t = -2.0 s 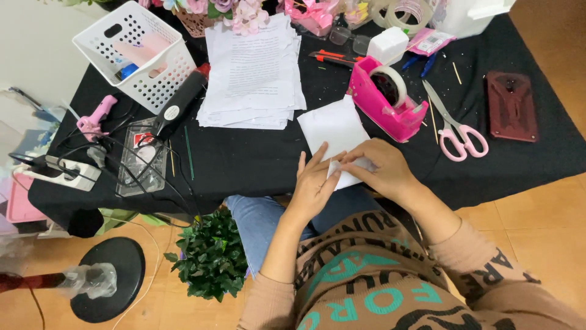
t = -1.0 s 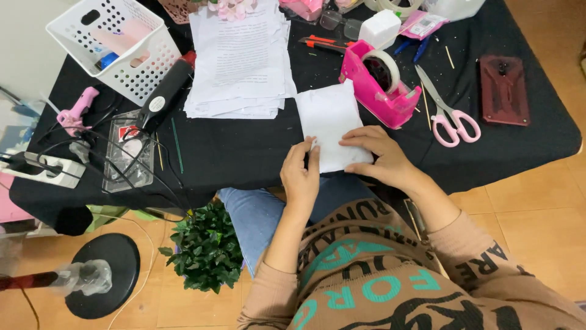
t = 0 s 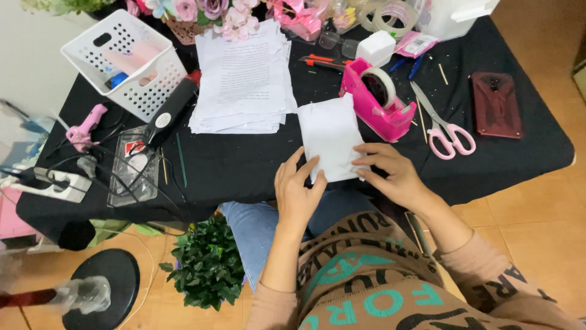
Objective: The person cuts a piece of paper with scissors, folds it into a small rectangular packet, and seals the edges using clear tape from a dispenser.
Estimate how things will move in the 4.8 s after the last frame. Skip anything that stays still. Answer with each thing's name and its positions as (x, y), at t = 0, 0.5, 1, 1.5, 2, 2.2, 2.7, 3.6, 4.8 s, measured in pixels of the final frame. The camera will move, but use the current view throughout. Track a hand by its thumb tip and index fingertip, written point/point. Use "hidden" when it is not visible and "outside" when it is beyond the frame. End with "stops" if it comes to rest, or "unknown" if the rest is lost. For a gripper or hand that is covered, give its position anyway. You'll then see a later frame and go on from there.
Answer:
piece of clear tape: hidden hidden (404, 102) (406, 105) (406, 108) (406, 110) (409, 116) (319, 159) (314, 153)
right hand: (357, 171)/(354, 163) (401, 99)/(402, 101) (401, 95)/(403, 98) (411, 101)/(412, 102) (409, 112)/(414, 122) (409, 116)/(415, 125) (409, 125)/(415, 128) (322, 158)/(326, 161) (320, 152)/(335, 139)

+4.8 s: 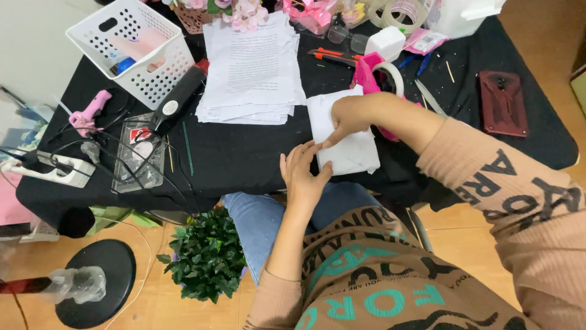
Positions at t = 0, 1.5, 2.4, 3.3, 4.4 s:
left hand: (330, 164)/(323, 147) (331, 165)/(323, 147) (334, 167)/(331, 157) (329, 167)/(319, 146) (330, 168)/(318, 145)
right hand: (329, 146)/(343, 134) (333, 155)/(338, 141) (349, 140)/(348, 136) stops

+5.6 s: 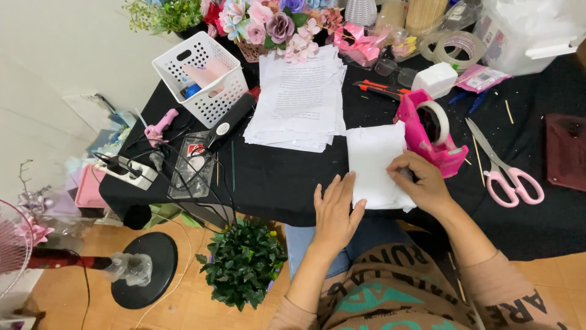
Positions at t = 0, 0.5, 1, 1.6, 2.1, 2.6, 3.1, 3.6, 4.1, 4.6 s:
left hand: (366, 201)/(353, 175) (365, 201)/(353, 175) (366, 202)/(354, 175) (365, 201)/(353, 174) (374, 209)/(350, 174) (374, 211)/(350, 175) (374, 212)/(350, 175) (374, 210)/(349, 175) (367, 205)/(334, 169) (371, 208)/(346, 173)
right hand: (390, 172)/(389, 171) (391, 174)/(391, 171) (391, 173)/(390, 170) (392, 174)/(391, 171) (392, 174)/(392, 171) (393, 173)/(392, 170) (392, 172)/(390, 169) (394, 168)/(393, 155) (393, 171)/(389, 162) (480, 153)/(477, 147)

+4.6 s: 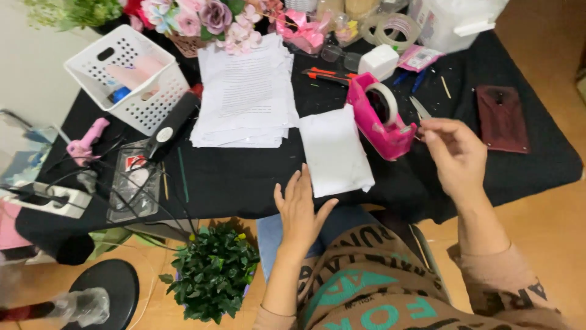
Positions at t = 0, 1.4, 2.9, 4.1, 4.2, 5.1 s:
piece of clear tape: hidden (401, 114) (428, 148) (349, 168) stops
left hand: (336, 199)/(305, 167) (390, 123)/(364, 71) (370, 142)/(352, 120) (360, 194)/(346, 172) (360, 196)/(349, 172) (359, 196)/(352, 173)
right hand: (429, 132)/(426, 126) (399, 111)/(399, 118) (429, 155)/(433, 160) (357, 153)/(344, 169) (358, 155)/(345, 170) (360, 164)/(350, 165)

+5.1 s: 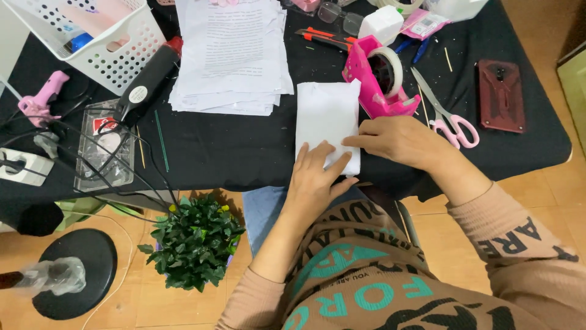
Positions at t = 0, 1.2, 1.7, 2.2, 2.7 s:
white folded paper packet: (328, 127) (327, 127) (327, 129) (333, 130) (375, 90)
left hand: (354, 176)/(350, 151) (354, 173)/(349, 150) (363, 178)/(338, 141) (345, 168)/(308, 130) (329, 130)/(316, 89)
right hand: (359, 141)/(348, 142) (330, 140)/(329, 120) (348, 157)/(352, 121) (347, 145)/(367, 103) (391, 109)/(412, 77)

